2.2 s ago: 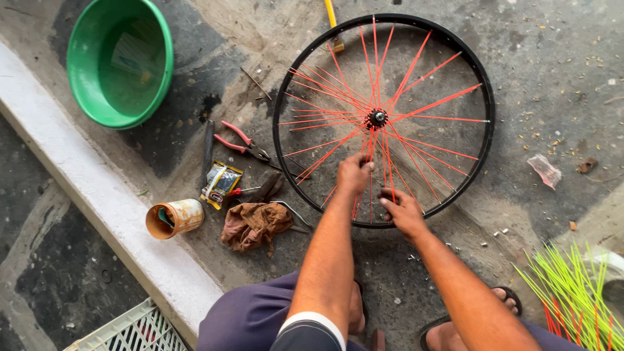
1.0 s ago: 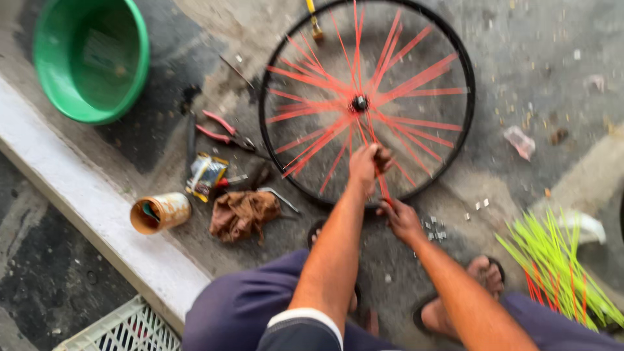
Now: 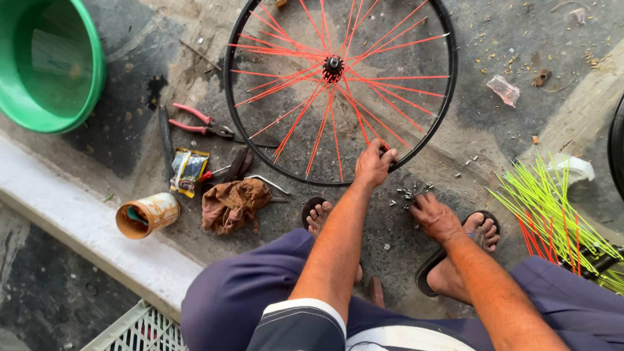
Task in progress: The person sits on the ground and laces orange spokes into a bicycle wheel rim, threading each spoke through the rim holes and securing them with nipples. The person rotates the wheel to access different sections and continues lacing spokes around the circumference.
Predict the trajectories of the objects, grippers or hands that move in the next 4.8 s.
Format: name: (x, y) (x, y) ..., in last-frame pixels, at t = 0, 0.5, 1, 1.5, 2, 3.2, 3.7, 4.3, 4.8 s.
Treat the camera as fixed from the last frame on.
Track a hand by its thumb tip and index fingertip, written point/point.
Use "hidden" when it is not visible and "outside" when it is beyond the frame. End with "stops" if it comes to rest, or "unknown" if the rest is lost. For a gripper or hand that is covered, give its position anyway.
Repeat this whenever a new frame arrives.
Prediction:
black bicycle wheel with orange spokes: (336, 69) (334, 83) (314, 106) (316, 105) (322, 107) (325, 108) (324, 108) (320, 108) (319, 107)
left hand: (395, 151)/(386, 151) (392, 158)/(385, 160) (396, 158)/(386, 160) (397, 156)/(389, 159) (403, 160)/(392, 159) (405, 161)/(395, 163) (401, 157)/(395, 160) (393, 154)/(391, 159) (389, 150)/(390, 157)
right hand: (422, 217)/(414, 210) (413, 219)/(393, 202) (409, 230)/(398, 215) (422, 205)/(421, 201) (424, 186)/(421, 181) (420, 177)/(423, 171) (417, 175)/(419, 168) stops

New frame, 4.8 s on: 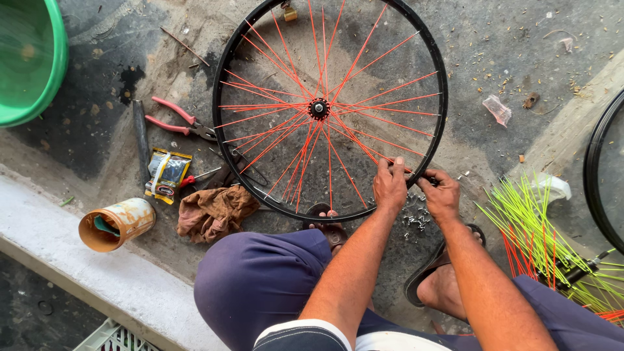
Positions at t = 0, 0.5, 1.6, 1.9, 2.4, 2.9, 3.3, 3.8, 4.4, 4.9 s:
left hand: (400, 159)/(397, 165) (400, 157)/(397, 161) (402, 163)/(393, 161) (405, 164)/(391, 158) (409, 172)/(405, 166) (401, 167)/(400, 166) (399, 167)/(397, 161) (398, 168)/(395, 168) (402, 166)/(400, 163) (409, 164)/(407, 163)
right hand: (418, 180)/(419, 174) (416, 180)/(417, 171) (414, 180)/(415, 172) (413, 175)/(414, 169) (413, 173)/(413, 166) (406, 180)/(406, 170) (402, 180)/(401, 170) (402, 182)/(400, 172) (406, 185)/(403, 178) (390, 210)/(386, 205)

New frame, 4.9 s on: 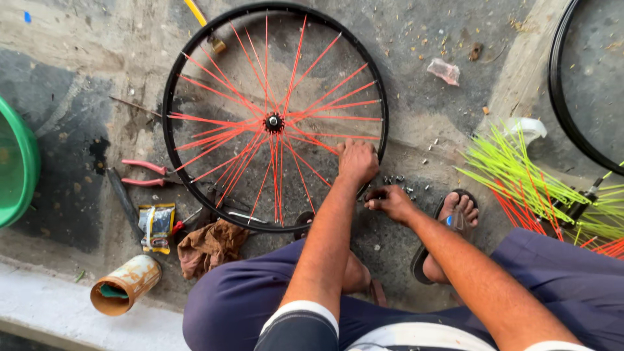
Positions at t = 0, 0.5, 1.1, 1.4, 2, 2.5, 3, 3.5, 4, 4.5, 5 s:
black bicycle wheel with orange spokes: (275, 121) (271, 124) (272, 120) (272, 121) (277, 120) (273, 120) (274, 120) (274, 117) (279, 114) (288, 113) (290, 110)
left hand: (372, 156)/(372, 156) (367, 152)/(365, 154) (369, 154)/(367, 155) (371, 151)/(368, 153) (346, 148)/(329, 153) (342, 172)/(335, 171) (347, 160)/(335, 153) (349, 175)/(342, 172) (365, 173)/(361, 171) (376, 159)/(371, 155) (376, 158)/(373, 155)
right hand: (371, 205)/(368, 201) (369, 197)/(371, 194) (370, 195)/(369, 190) (372, 189)/(370, 185) (370, 188)/(369, 186) (367, 189)/(366, 188) (368, 188)/(366, 187) (371, 181)/(371, 181) (378, 173)/(376, 170) (395, 170)/(394, 164) (392, 166)/(393, 159)

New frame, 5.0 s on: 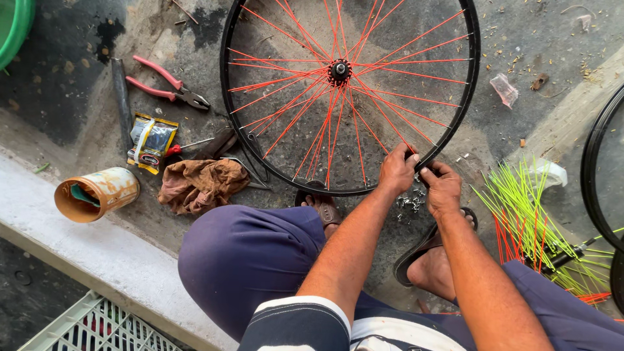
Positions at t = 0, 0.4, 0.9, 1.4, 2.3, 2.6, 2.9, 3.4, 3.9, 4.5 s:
left hand: (417, 155)/(414, 151) (417, 152)/(414, 152) (414, 149)/(411, 149) (413, 146)/(412, 149) (408, 155)/(403, 150) (413, 158)/(413, 153) (406, 156)/(405, 156) (407, 151)/(405, 149) stops
right hand: (423, 169)/(425, 162) (424, 168)/(428, 162) (425, 170)/(430, 164) (426, 171)/(428, 166) (423, 166)/(417, 161) (416, 170)/(412, 162) (414, 175)/(413, 167) (429, 212)/(420, 207) (402, 219)/(397, 211) (406, 218)/(401, 208)

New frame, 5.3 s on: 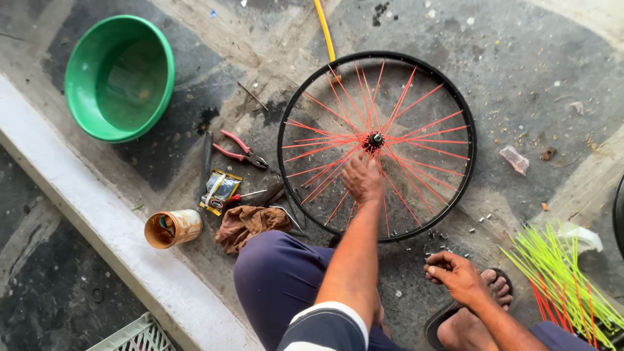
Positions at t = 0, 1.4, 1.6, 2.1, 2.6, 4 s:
black bicycle wheel with orange spokes: (375, 144) (378, 141) (376, 141) (385, 135) (381, 133) (422, 153)
left hand: (375, 160)/(363, 158) (370, 164)/(358, 163) (404, 177)/(390, 180) (403, 214)/(395, 206) (415, 213)/(406, 210) (483, 232)/(468, 226)
right hand: (432, 267)/(428, 262) (435, 262)/(431, 255) (434, 263)/(432, 257) (443, 256)/(437, 249) (440, 248)/(438, 248) (492, 254)/(497, 251)

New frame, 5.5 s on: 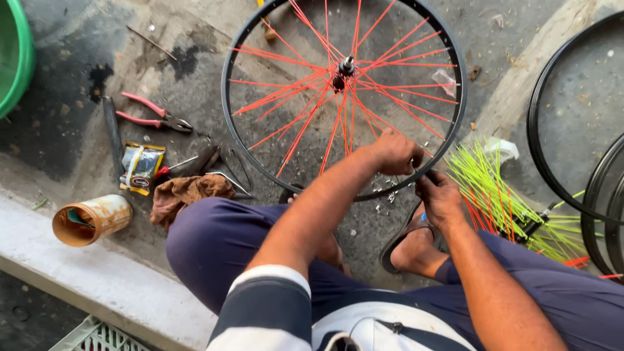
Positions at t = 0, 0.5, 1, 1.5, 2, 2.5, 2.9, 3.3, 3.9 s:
left hand: (409, 175)/(413, 170) (413, 172)/(411, 168) (413, 176)/(408, 172) (415, 178)/(407, 174) (413, 175)/(410, 172) (417, 175)/(411, 171) (415, 171)/(410, 169) (412, 170)/(410, 168) (351, 146)/(349, 142)

